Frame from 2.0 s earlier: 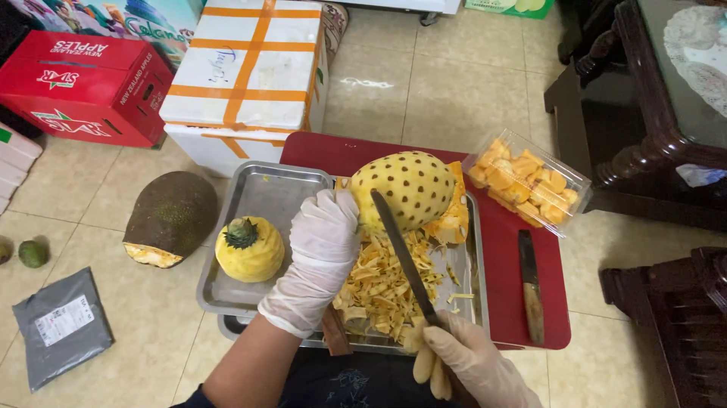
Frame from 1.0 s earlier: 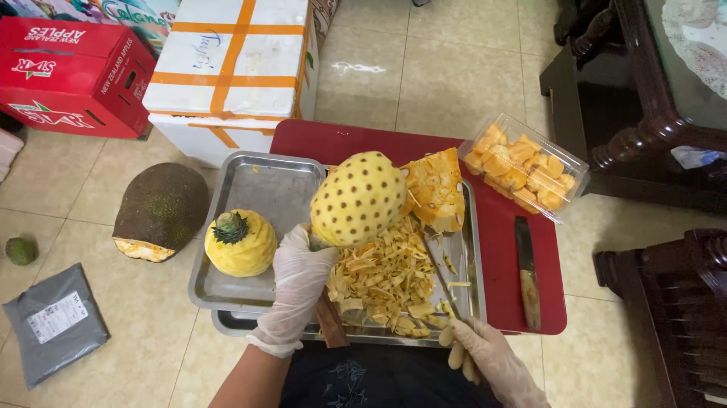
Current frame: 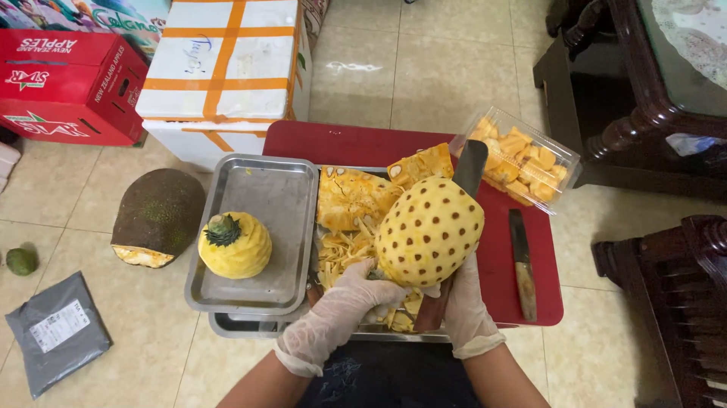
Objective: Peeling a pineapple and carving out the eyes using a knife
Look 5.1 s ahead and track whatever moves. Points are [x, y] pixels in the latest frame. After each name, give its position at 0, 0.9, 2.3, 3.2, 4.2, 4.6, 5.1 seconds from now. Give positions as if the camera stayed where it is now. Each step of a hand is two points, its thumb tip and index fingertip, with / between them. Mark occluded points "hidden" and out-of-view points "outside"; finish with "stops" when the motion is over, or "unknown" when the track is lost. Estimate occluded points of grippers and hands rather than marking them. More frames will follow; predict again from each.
peeled pineapple with brown eyes: [429, 231] [389, 194] [388, 206] [389, 207] [408, 220] [406, 222] [390, 213]
long knife with dark wooden handle: [452, 236] [437, 267] [407, 272] [404, 261] [432, 267] [425, 266] [419, 256]
left hand: [402, 294]/[396, 274] [384, 259]/[378, 231] [379, 264]/[381, 261] [387, 268]/[377, 250] [393, 273]/[390, 272] [393, 278]/[386, 274] [390, 275]/[376, 237]
right hand: [466, 232]/[431, 234] [431, 287]/[422, 295] [405, 291]/[408, 274] [403, 283]/[400, 293] [448, 286]/[421, 325] [436, 279]/[414, 324] [426, 268]/[407, 309]

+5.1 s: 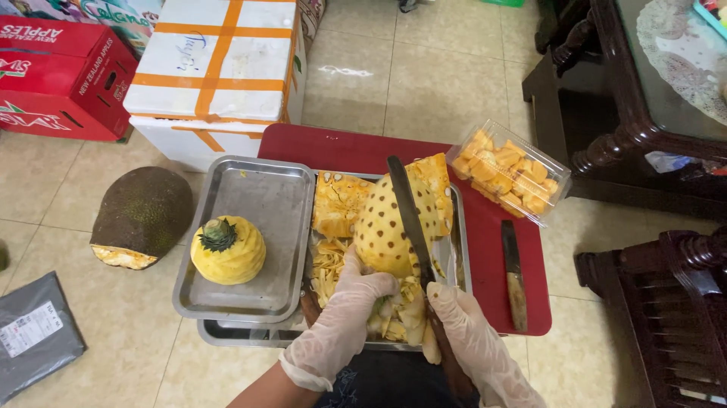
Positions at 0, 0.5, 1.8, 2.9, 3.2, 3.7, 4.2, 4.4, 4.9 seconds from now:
long knife with dark wooden handle: [426, 270] [395, 279] [401, 287] [396, 269] [390, 281] [416, 281] [412, 277] [411, 273] [410, 269]
left hand: [395, 288]/[380, 248] [396, 273]/[363, 230] [383, 278]/[357, 230] [387, 279]/[338, 216] [384, 284]/[366, 228] [379, 292]/[351, 228] [382, 292]/[349, 226] [384, 295]/[349, 226] [390, 293]/[343, 229]
right hand: [434, 282]/[412, 323] [399, 304]/[394, 284] [405, 311]/[405, 309] [393, 291]/[387, 276] [401, 311]/[393, 310] [428, 294]/[401, 336] [424, 288]/[399, 330] [421, 283]/[397, 328] [416, 277]/[399, 313]

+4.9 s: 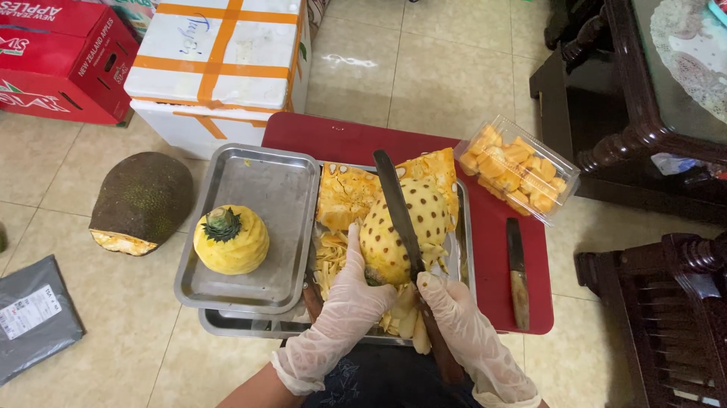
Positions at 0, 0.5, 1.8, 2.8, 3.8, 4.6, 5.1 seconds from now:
peeled pineapple with brown eyes: [403, 230] [402, 225] [379, 216] [383, 227] [401, 218] [396, 216] [401, 220]
long knife with dark wooden handle: [417, 265] [418, 254] [417, 268] [454, 274] [416, 276] [432, 270] [430, 271]
left hand: [396, 289]/[349, 223] [393, 285]/[344, 213] [374, 272]/[327, 213] [370, 282]/[331, 218] [384, 281]/[354, 208] [379, 279]/[359, 214] [380, 282]/[356, 215]
right hand: [423, 274]/[404, 310] [421, 265]/[412, 298] [422, 290]/[413, 318] [457, 278]/[440, 312] [414, 294]/[406, 285] [445, 277]/[415, 320] [440, 277]/[414, 320]

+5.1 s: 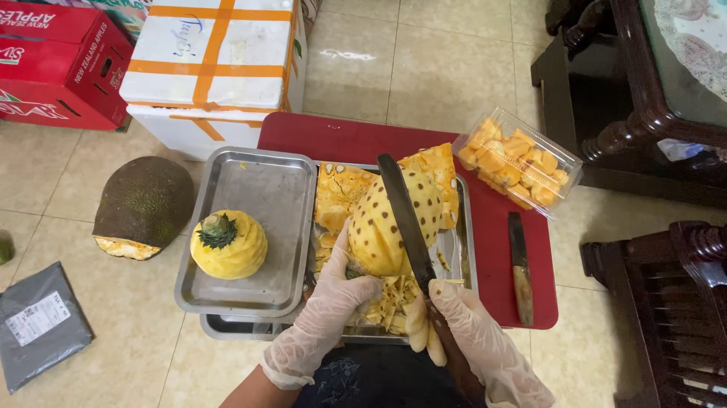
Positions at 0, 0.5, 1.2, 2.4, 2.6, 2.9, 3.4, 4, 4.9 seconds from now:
peeled pineapple with brown eyes: [395, 222] [399, 228] [373, 213] [375, 220] [376, 220] [377, 221] [387, 222] [387, 220] [391, 226]
long knife with dark wooden handle: [425, 274] [423, 274] [407, 279] [393, 293] [393, 292] [392, 292] [389, 272] [412, 286] [411, 285]
left hand: [375, 287]/[350, 217] [378, 291]/[350, 216] [365, 274]/[319, 207] [385, 268]/[336, 207] [384, 267]/[332, 210] [384, 267]/[325, 214] [376, 282]/[329, 216] [374, 280]/[331, 210] [376, 284]/[336, 212]
right hand: [435, 281]/[411, 325] [434, 278]/[409, 325] [414, 303]/[415, 327] [392, 317]/[396, 318] [393, 314]/[398, 326] [391, 312]/[400, 330] [384, 290]/[391, 307] [424, 293]/[397, 340] [418, 297]/[401, 339]

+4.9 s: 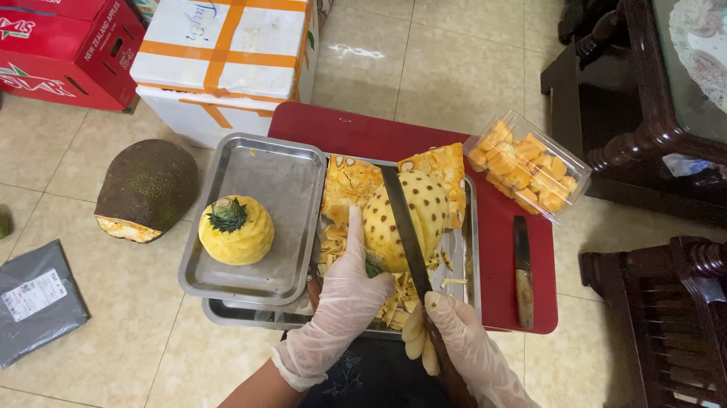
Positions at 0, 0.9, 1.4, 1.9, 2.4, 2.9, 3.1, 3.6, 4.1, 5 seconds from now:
peeled pineapple with brown eyes: [404, 221] [402, 219] [401, 216] [414, 222] [424, 226] [417, 223] [417, 225] [422, 230] [418, 240] [404, 226]
long knife with dark wooden handle: [421, 281] [434, 275] [423, 292] [419, 278] [414, 279] [442, 282] [439, 285] [435, 278] [437, 264] [430, 284]
left hand: [386, 278]/[349, 205] [376, 286]/[347, 203] [371, 284]/[344, 198] [372, 292]/[356, 206] [379, 290]/[368, 209] [375, 288]/[362, 199] [374, 290]/[360, 200] [372, 292]/[366, 209] [369, 289]/[386, 228] [366, 293]/[355, 208]
right hand: [429, 293]/[409, 334] [440, 301]/[433, 313] [427, 315]/[438, 336] [421, 305]/[417, 316] [412, 305]/[418, 303] [465, 298]/[427, 343] [462, 299]/[425, 344] [453, 286]/[418, 336] [445, 267]/[417, 315] [434, 311]/[439, 334]

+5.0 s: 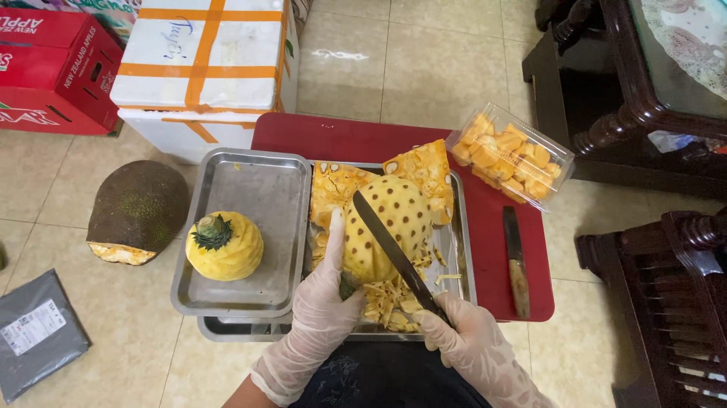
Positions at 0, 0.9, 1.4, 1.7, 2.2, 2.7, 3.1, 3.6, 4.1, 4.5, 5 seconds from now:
peeled pineapple with brown eyes: [385, 229] [395, 224] [393, 224] [393, 225] [397, 234] [391, 240] [393, 245] [384, 229] [382, 225] [384, 226] [389, 228]
long knife with dark wooden handle: [416, 284] [416, 255] [429, 259] [429, 261] [427, 265] [424, 261] [422, 263] [390, 291] [399, 289] [394, 278] hidden
left hand: [353, 299]/[334, 215] [360, 290]/[345, 210] [361, 288]/[343, 207] [360, 290]/[343, 208] [359, 297]/[350, 223] [354, 296]/[366, 233] [355, 294]/[367, 237] [365, 283]/[340, 227] [355, 288]/[336, 222] [353, 285]/[344, 222] [355, 283]/[345, 219]
right hand: [420, 311]/[429, 333] [415, 279]/[412, 286] [450, 264]/[419, 311] [448, 263]/[416, 312] [442, 263]/[415, 314] [439, 256]/[410, 305] [432, 258]/[409, 306] [391, 311]/[397, 320] [399, 307]/[403, 322] [390, 290]/[396, 315] [394, 281]/[386, 299]

